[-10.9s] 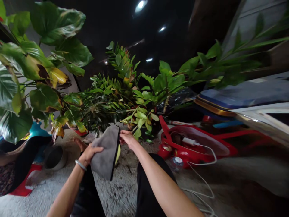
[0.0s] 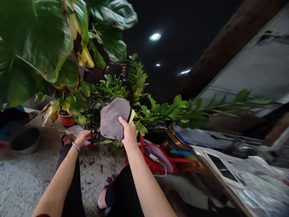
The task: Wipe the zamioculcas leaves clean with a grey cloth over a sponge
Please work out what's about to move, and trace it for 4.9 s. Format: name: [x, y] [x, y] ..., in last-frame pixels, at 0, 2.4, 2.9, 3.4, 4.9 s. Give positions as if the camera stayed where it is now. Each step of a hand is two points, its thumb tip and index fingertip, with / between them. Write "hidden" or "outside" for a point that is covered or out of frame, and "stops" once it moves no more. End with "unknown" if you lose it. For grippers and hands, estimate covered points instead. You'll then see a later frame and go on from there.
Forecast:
grey cloth over a sponge: [116, 119] [91, 135] [94, 144] [98, 151] [94, 145]
right hand: [118, 117]/[119, 116] [93, 131]/[93, 127] [94, 141]/[93, 136] [99, 145]/[99, 141] [95, 140]/[96, 139]

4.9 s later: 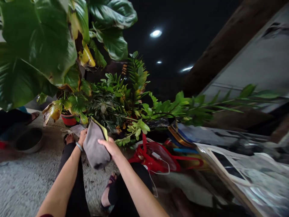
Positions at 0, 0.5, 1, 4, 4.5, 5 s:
grey cloth over a sponge: [96, 144] [99, 129] [107, 115] [98, 138] [107, 126] [104, 155]
right hand: [97, 139]/[98, 138] [101, 128]/[102, 127] [110, 119]/[110, 119] [99, 135]/[99, 136] [110, 127]/[109, 127] [105, 151]/[105, 150]

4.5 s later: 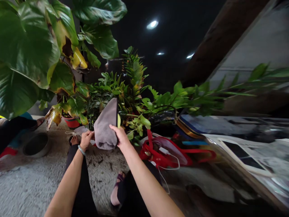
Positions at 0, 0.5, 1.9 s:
grey cloth over a sponge: [107, 125] [106, 154] [112, 115]
left hand: [95, 132]/[92, 138] [81, 123]/[90, 126] [95, 123]/[95, 126]
right hand: [109, 126]/[109, 126] [106, 150]/[107, 149] [112, 118]/[112, 121]

